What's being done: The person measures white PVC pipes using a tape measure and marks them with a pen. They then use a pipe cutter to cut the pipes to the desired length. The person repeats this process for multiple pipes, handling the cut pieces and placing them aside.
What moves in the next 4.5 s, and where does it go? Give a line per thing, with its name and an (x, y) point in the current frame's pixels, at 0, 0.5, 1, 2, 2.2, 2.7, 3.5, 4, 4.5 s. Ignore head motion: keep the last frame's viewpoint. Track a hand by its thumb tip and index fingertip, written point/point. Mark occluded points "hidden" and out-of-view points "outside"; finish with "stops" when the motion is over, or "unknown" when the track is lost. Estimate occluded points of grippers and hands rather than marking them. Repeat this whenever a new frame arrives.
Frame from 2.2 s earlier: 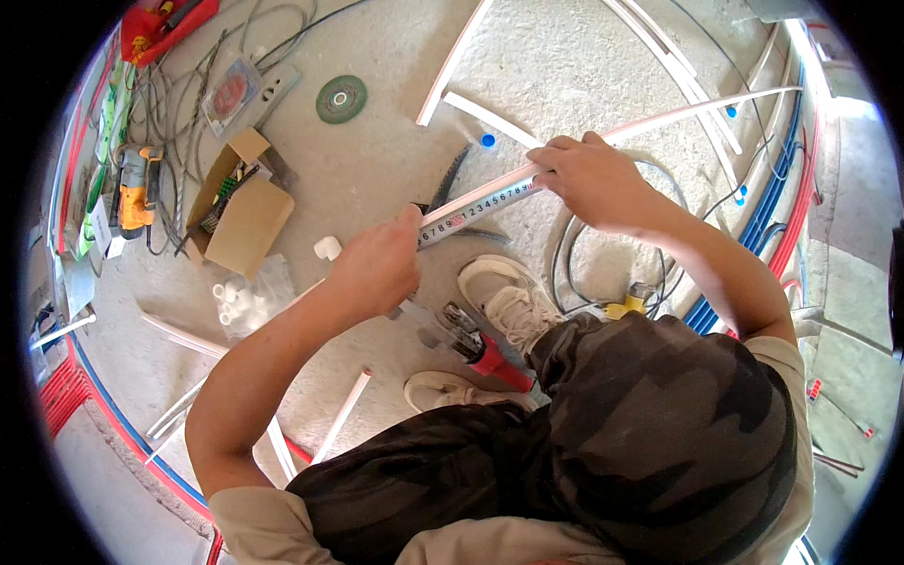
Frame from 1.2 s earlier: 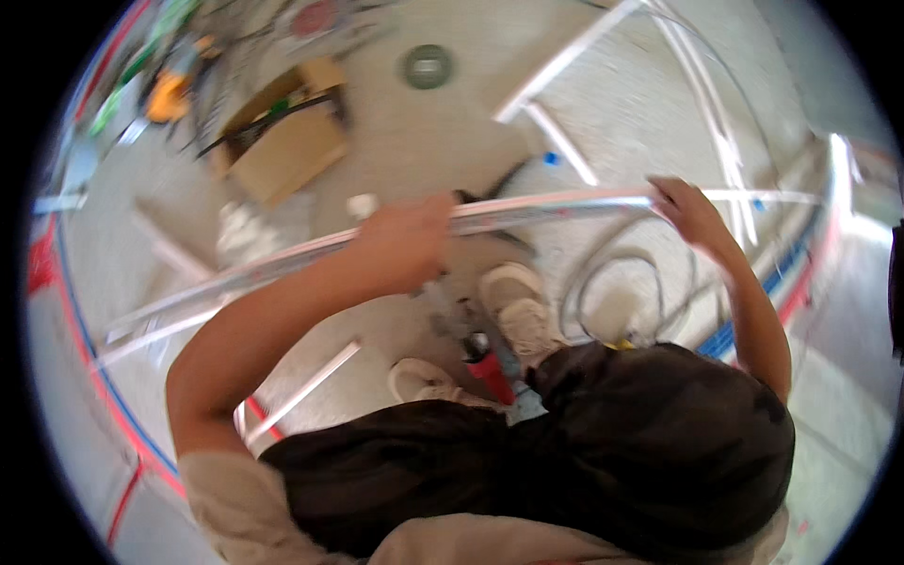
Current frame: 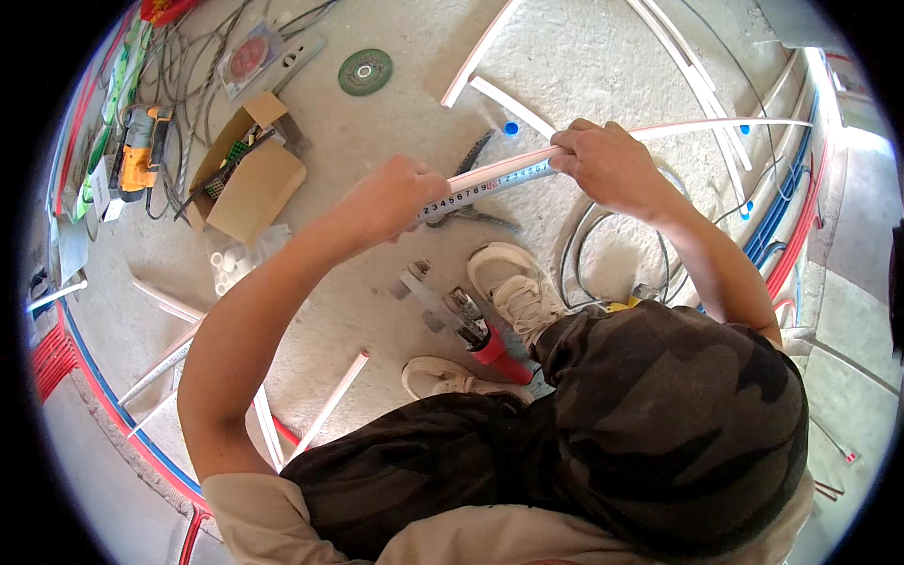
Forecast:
long white PVC pipe: (445, 185) (442, 186) (439, 188) (385, 137) (373, 135) (365, 138) (393, 154) (384, 149) (388, 159)
tape measure: (562, 164) (560, 166) (559, 165) (590, 199) (611, 184) (631, 187) stops
black pipe cutter: (460, 206) (460, 206) (460, 206) (460, 206) (460, 206) (460, 206) (490, 190) (496, 196) (472, 188)
left hand: (442, 188)/(435, 210) (445, 187)/(433, 213) (441, 189)/(429, 216) (411, 132)/(391, 144) (408, 121)/(386, 141) (408, 123)/(386, 135) (451, 139)/(429, 148) (447, 134)/(425, 144) (446, 147)/(427, 156)
right hand: (556, 161)/(560, 153) (557, 162)/(560, 163) (556, 161)/(559, 163) (571, 214)/(575, 183) (593, 197)/(603, 167) (501, 231)/(487, 171) (486, 226)/(496, 214) (484, 229)/(494, 209) (452, 223)/(456, 199)

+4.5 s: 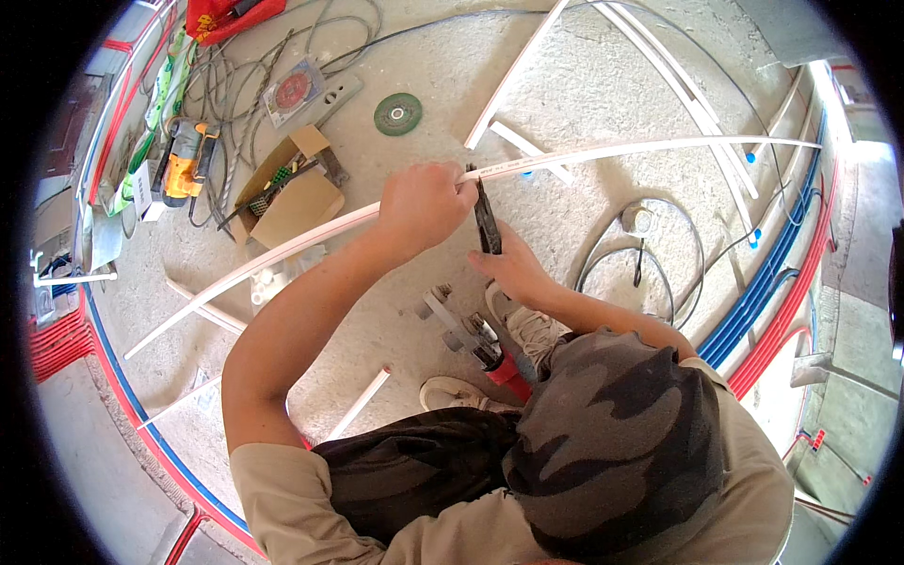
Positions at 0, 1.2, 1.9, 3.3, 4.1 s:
long white PVC pipe: (417, 194) (420, 192) (195, 385) (279, 464) (278, 448)
black pipe cutter: (486, 220) (485, 214) (501, 250) (548, 267) (540, 257)
left hand: (467, 185)/(450, 192) (459, 184)/(446, 183) (371, 295)/(367, 287) (316, 341)/(306, 345) (307, 372)/(278, 362)
right hand: (471, 252)/(476, 232) (459, 238)/(475, 238) (522, 269)/(530, 237) (527, 222)/(513, 198) (519, 205)/(516, 182)

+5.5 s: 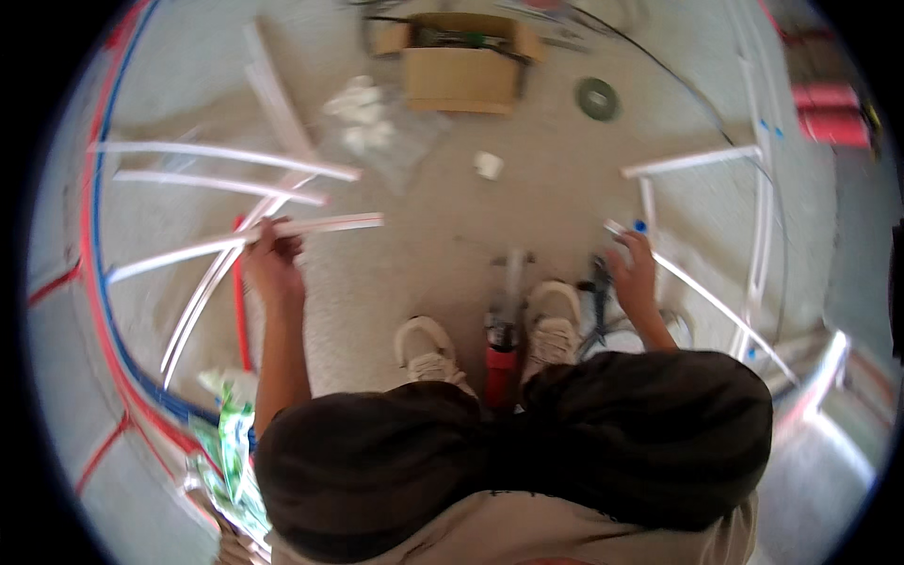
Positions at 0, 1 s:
short white pipe with blue cap: (247, 237) (520, 56)
left hand: (265, 221)/(271, 222) (315, 249)/(321, 232)
right hand: (614, 252)/(621, 243) (595, 196)/(605, 187)

